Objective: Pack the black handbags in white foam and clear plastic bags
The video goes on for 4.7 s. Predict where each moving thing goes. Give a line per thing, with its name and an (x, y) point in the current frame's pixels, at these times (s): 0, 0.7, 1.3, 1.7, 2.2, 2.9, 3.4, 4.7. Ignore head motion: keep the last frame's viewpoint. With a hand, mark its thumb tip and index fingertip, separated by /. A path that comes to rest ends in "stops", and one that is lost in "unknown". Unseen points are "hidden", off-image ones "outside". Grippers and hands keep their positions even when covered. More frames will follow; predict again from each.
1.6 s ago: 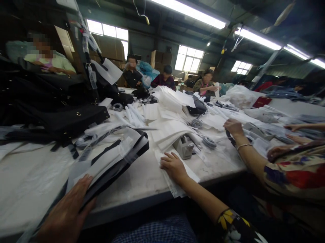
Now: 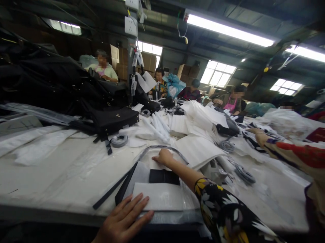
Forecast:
black handbag wrapped in foam: (160, 189) (164, 195) (167, 193) (167, 194) (167, 192) (171, 192) (170, 193) (168, 192)
white foam strip: (144, 169) (151, 162) (151, 211) (153, 196) (154, 191) (150, 189) outside (151, 202)
left hand: (137, 218)/(152, 213) (143, 218)/(159, 213) (143, 218)/(150, 206) (143, 220)/(151, 205) (147, 230)/(153, 202) (143, 216)/(156, 207) (143, 216)/(156, 207) (139, 220)/(150, 212)
right hand: (153, 158)/(159, 158) (150, 159)/(149, 157) (153, 229)/(142, 224) outside (155, 217)/(153, 201) outside outside (154, 195)/(148, 197)

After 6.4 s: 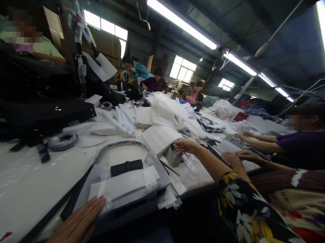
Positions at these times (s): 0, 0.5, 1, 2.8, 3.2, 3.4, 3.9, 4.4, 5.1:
black handbag wrapped in foam: hidden hidden (123, 185) (121, 185) (108, 182) (117, 188) (118, 187) (118, 186) (119, 183)
right hand: (173, 142)/(175, 143) (185, 161)/(185, 163) (181, 170)/(182, 169) unknown

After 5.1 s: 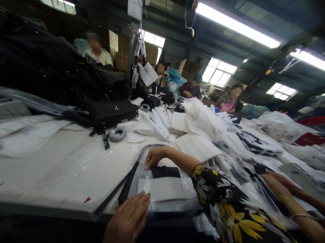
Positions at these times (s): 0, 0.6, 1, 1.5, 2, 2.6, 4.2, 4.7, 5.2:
black handbag wrapped in foam: (164, 188) (164, 189) (151, 185) (158, 176) (172, 198) (164, 198) hidden hidden (170, 183)
coiled strap in clear plastic: (117, 135) (117, 135) (117, 135) (117, 135) (136, 138) (172, 139) hidden hidden (178, 136)
small paper wrapping strip: hidden hidden hidden hidden hidden hidden hidden (229, 147) (226, 190)
left hand: (146, 213)/(151, 200) (142, 215)/(150, 204) (102, 198)/(111, 185) (119, 130)/(116, 128) (148, 132)/(144, 132) (178, 124)/(168, 134) unknown
right hand: (145, 172)/(149, 170) (148, 188)/(148, 172) (139, 189)/(140, 173) (145, 193)/(137, 166) (177, 127)/(158, 133) (164, 125)/(168, 136) unknown

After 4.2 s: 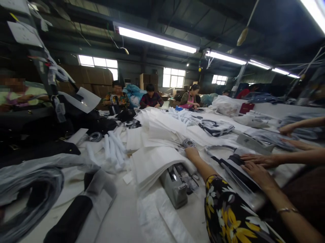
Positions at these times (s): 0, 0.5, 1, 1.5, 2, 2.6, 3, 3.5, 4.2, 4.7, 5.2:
coiled strap in clear plastic: hidden hidden (27, 209) (4, 235) outside outside outside outside outside outside outside
small paper wrapping strip: hidden (188, 146) (196, 203) (133, 226) outside outside outside outside outside outside outside

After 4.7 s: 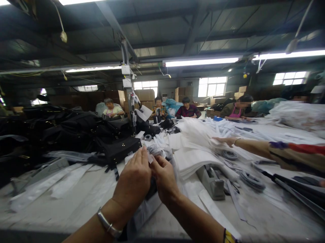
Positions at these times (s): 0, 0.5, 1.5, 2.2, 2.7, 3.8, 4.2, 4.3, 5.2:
black handbag wrapped in foam: (146, 205) (146, 202) (148, 195) (145, 197) (140, 202) (142, 206) (141, 205) (142, 206) (163, 186)
coiled strap in clear plastic: (151, 157) (154, 157) (149, 159) (147, 160) (145, 162) (148, 164) (147, 165) (147, 167) (163, 169)
small paper wrapping strip: (150, 159) (150, 155) (145, 155) (147, 154) (147, 157) (151, 159) (157, 160) (157, 160) (167, 163)
left hand: (146, 163)/(144, 148) (152, 159)/(151, 152) (149, 157)/(146, 155) (150, 158)/(149, 155) (149, 162)/(150, 155) (151, 164)/(150, 158) (153, 169)/(154, 157) (151, 171)/(152, 157) (146, 166)/(150, 167)
right hand: (151, 155)/(149, 162) (154, 157)/(150, 163) (219, 170)/(217, 173) (201, 181)/(200, 181) (151, 161)/(152, 169) (152, 165)/(150, 168) (152, 156)/(152, 163) (152, 157)/(153, 164) (176, 167)/(173, 172)

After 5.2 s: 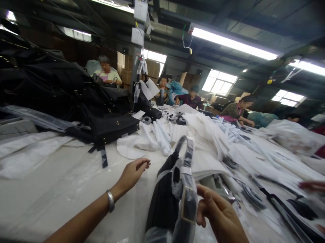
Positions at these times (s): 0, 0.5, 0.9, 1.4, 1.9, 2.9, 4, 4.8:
black handbag wrapped in foam: (172, 199) (172, 183) (173, 173) (168, 204) (168, 204) (168, 204) (168, 204) (164, 234)
coiled strap in clear plastic: (178, 179) (180, 176) (182, 174) hidden hidden hidden hidden hidden
small paper wrapping strip: (185, 172) (184, 168) (183, 165) hidden hidden hidden hidden hidden
hang tag with string: hidden hidden hidden (178, 115) (155, 127) (151, 169) hidden outside

